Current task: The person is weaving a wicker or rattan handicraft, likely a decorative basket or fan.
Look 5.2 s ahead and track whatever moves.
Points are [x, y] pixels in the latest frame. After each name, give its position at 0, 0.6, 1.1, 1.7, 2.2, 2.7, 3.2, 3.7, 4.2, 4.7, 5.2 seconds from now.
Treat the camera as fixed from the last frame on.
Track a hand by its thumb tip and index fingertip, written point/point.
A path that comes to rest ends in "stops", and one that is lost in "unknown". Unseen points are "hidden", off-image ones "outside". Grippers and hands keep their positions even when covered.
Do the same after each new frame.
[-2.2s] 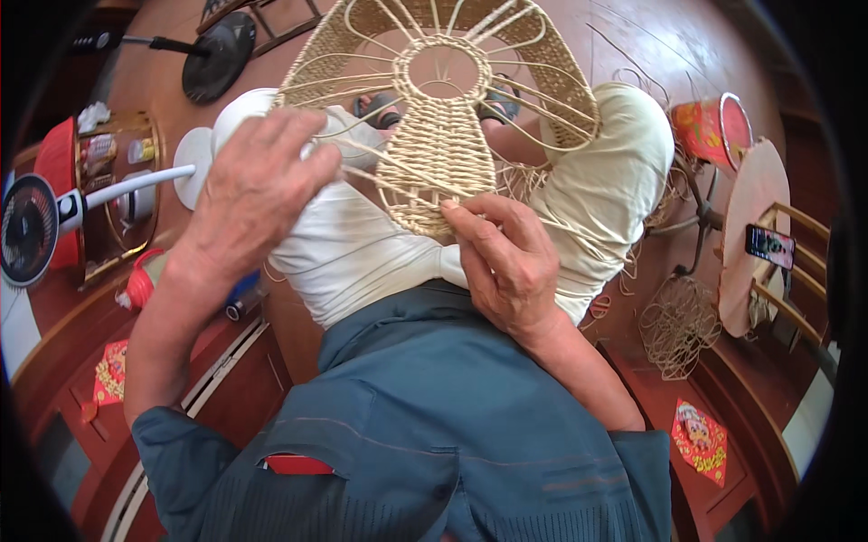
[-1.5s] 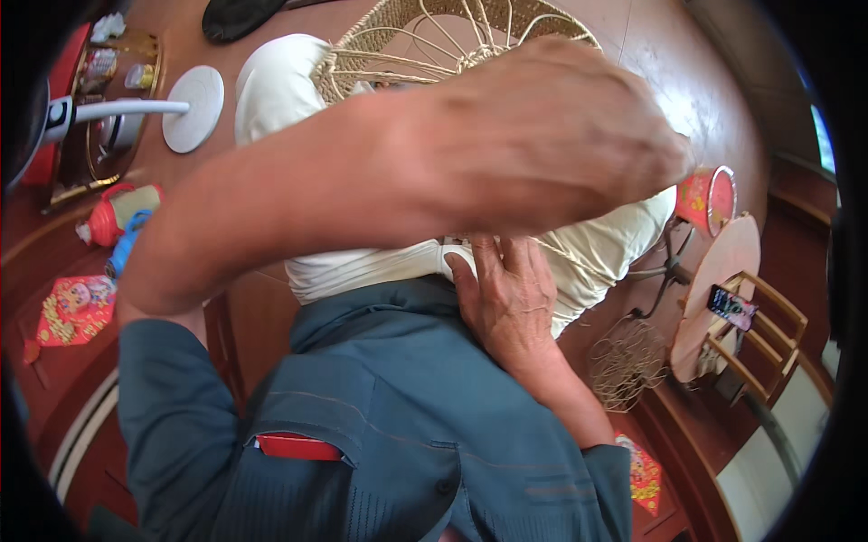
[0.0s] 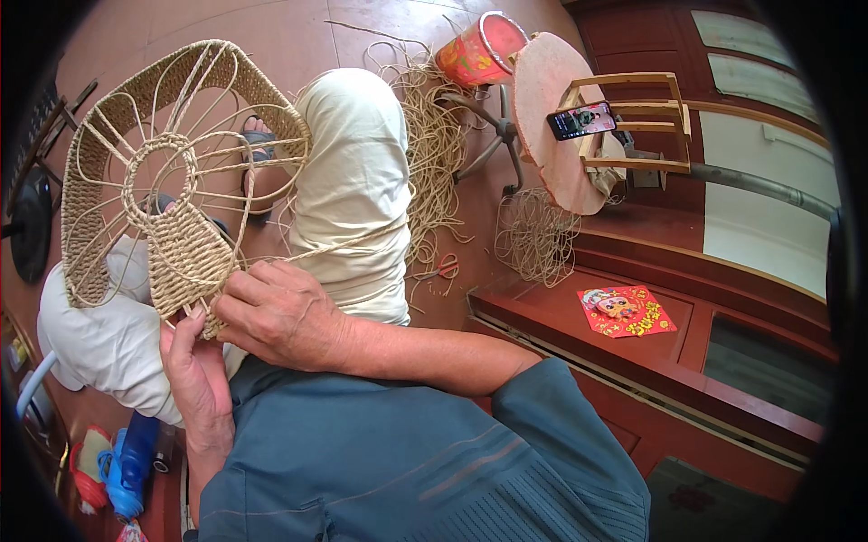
woven wicker basket frame: [170, 196] [169, 197] [170, 199] [167, 215] [169, 213] [162, 216] [166, 211] [165, 215] [165, 212] [168, 203] [169, 203]
long wicker weaving strand: [292, 257] [308, 253] [253, 178] [257, 212] [248, 212] [245, 232] [187, 180] [128, 327] [126, 298] [119, 302] [143, 278]
left hand: [190, 314]/[185, 280] [193, 305]/[183, 268] [178, 309]/[183, 279] [194, 313]/[165, 305] [200, 318]/[191, 311] [195, 315]/[178, 301] [197, 310]/[178, 290] [70, 323]/[69, 306] [83, 313]/[78, 297] [170, 321]/[154, 286] [156, 331]/[158, 300]
right hand: [226, 334]/[232, 313] [224, 335]/[231, 310] [225, 337]/[232, 314] [235, 328]/[233, 307] [237, 327]/[234, 305] [234, 324]/[222, 307] [234, 320]/[221, 305] [230, 327]/[187, 315] [212, 340]/[191, 319] [198, 344]/[187, 319] [200, 344]/[188, 322]

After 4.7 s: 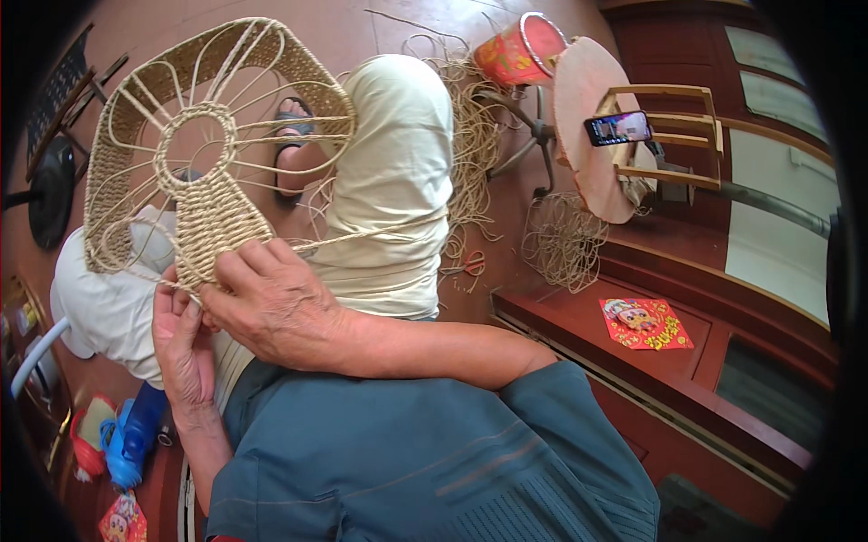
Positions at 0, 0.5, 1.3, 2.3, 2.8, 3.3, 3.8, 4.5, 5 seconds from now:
long wicker weaving strand: [142, 271] [169, 249] [131, 329] [116, 331] [167, 342] [133, 332] [126, 312] [112, 380] [166, 344]
left hand: [194, 294]/[179, 258] [177, 303]/[182, 273] [76, 352]/[78, 329] [50, 366]/[41, 352] [146, 327]/[147, 311] unknown
right hand: [222, 319]/[213, 293] [225, 319]/[215, 296] [194, 324]/[200, 316] [202, 319]/[206, 309] [203, 314]/[208, 305] [204, 316]/[207, 304] [203, 318]/[206, 307] [200, 316]/[201, 303] [202, 314]/[201, 300]

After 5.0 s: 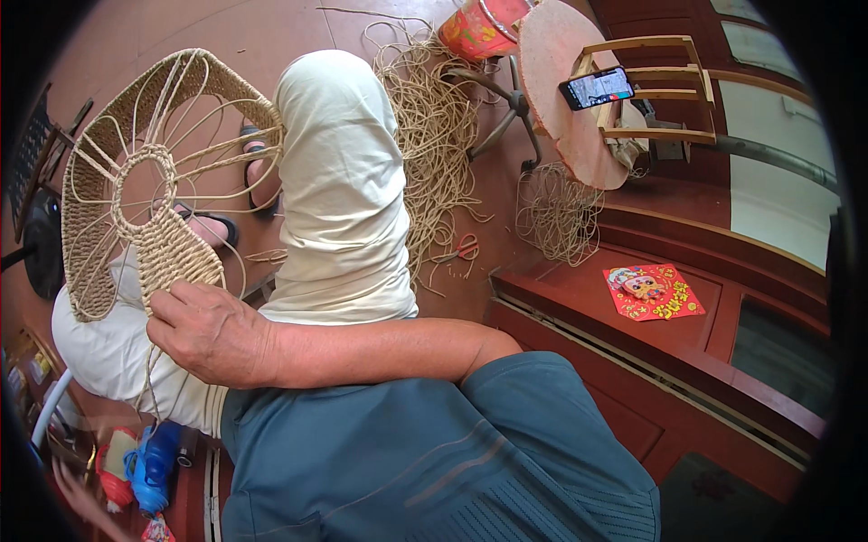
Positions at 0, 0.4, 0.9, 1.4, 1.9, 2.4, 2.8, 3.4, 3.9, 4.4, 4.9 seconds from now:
woven wicker basket frame: [159, 210] [151, 220] [145, 231] [156, 212] [154, 208] [155, 211] [156, 219] [143, 229] stops
long wicker weaving strand: [149, 379] [170, 344] [145, 381] [150, 355] [141, 348] [157, 357] [153, 379] [114, 356] [122, 347] [134, 408] [112, 356]
right hand: [177, 346]/[174, 334] [181, 324]/[178, 320] [178, 313]/[175, 303] [180, 310]/[179, 300] [174, 326]/[171, 313] [177, 332]/[176, 324] [189, 325]/[181, 316] [194, 344]/[172, 331] [177, 358]/[184, 341] [170, 343]/[185, 328] [171, 307]/[188, 304]

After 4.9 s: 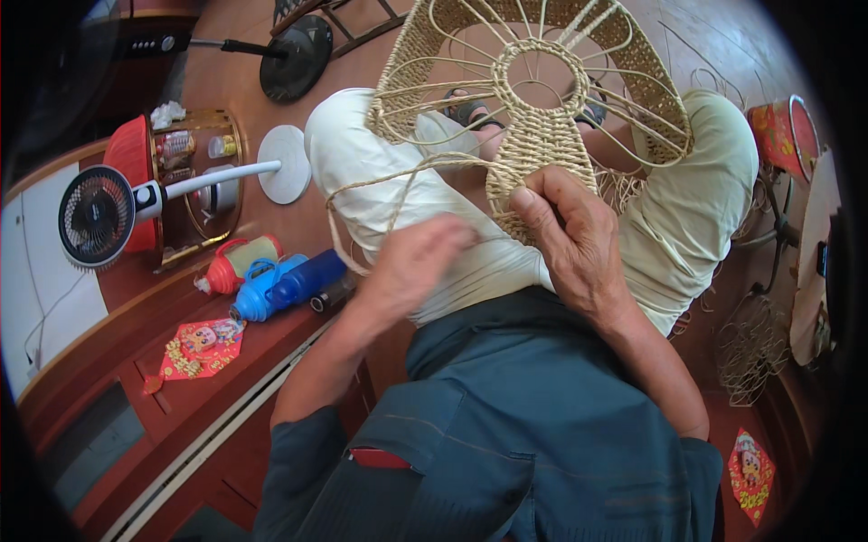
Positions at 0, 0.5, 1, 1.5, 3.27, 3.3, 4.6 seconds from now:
long wicker weaving strand: [387, 183] [323, 195] [380, 166] [405, 195] [372, 175] [372, 175] [541, 207]
left hand: [460, 236]/[466, 240] [160, 249]/[156, 252] [486, 227]/[504, 201] [485, 237]/[503, 217] [515, 208]/[524, 196] [515, 209]/[524, 197] [492, 177]/[504, 162]
right hand: [521, 194]/[531, 203] [525, 190]/[534, 195] [529, 179]/[539, 183] [557, 211]/[556, 194] [541, 221]/[540, 175] [541, 221]/[539, 175] [548, 227]/[562, 198]

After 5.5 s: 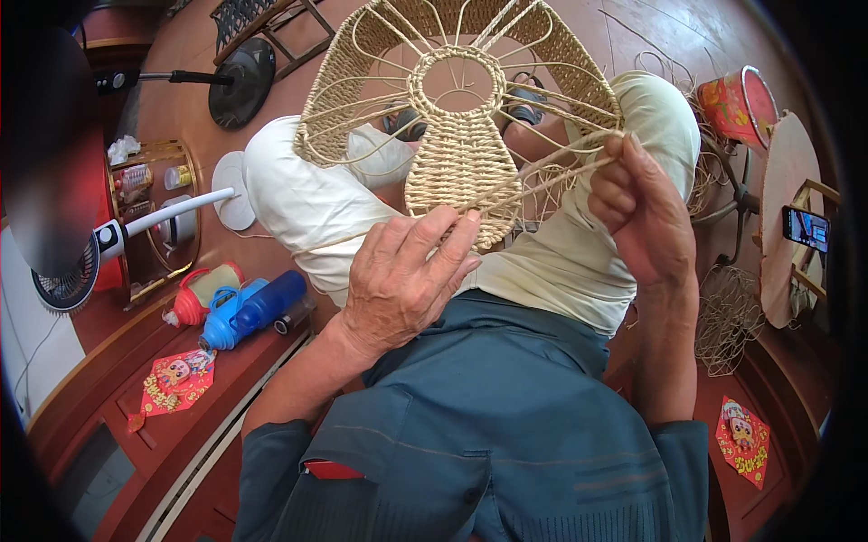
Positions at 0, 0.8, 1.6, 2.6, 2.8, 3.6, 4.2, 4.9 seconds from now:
long wicker weaving strand: [549, 173] [525, 165] [537, 200] [528, 164] [529, 154] [479, 174] [464, 166] [468, 185]
left hand: [460, 257]/[475, 218] [458, 245]/[473, 213] [450, 244]/[472, 213] [451, 251]/[477, 213] [456, 254]/[477, 216] [443, 194]/[470, 140] [404, 198]/[410, 164] [417, 201]/[431, 174]
right hand: [631, 136]/[602, 145] [519, 215]/[519, 197] [493, 210]/[484, 185] [492, 220]/[483, 184] [493, 223]/[487, 181] [497, 219]/[477, 191] [497, 218]/[490, 219] [489, 221]/[495, 180]

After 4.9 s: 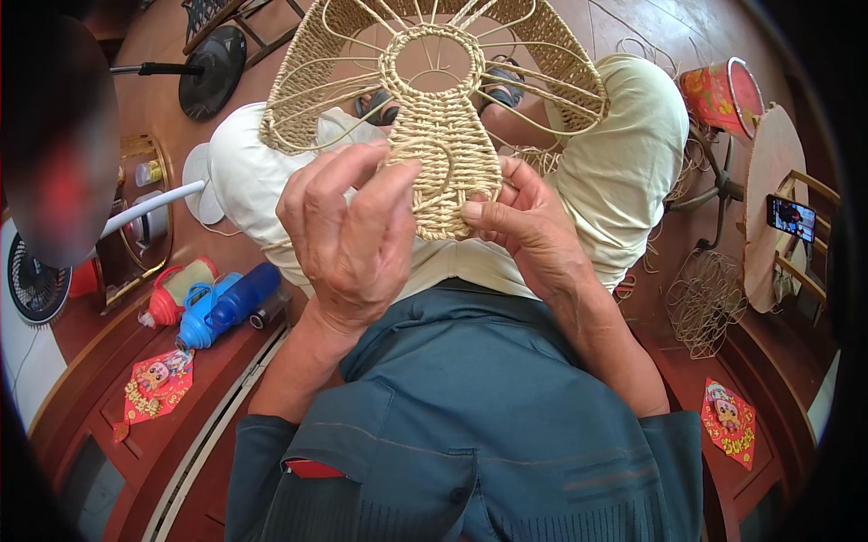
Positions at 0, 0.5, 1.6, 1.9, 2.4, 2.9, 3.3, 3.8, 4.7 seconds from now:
long wicker weaving strand: [445, 169] [485, 157] [463, 166] [547, 196] [609, 201] [608, 225] [619, 243] [622, 233] [531, 195]
left hand: [391, 187]/[406, 158] [457, 198]/[474, 180] [384, 177]/[395, 156] [315, 185]/[315, 170] [329, 180]/[340, 180] [328, 167]/[342, 173] [314, 159]/[332, 172] [303, 150]/[326, 160] [415, 208]/[422, 196]
right hand: [467, 206]/[473, 164] [475, 212]/[471, 151] [532, 193]/[514, 181] [664, 211]/[636, 167] [770, 226]/[773, 224] [788, 302]/[789, 306] [792, 351]/[792, 349] [786, 361]/[788, 363] [586, 209]/[581, 209]

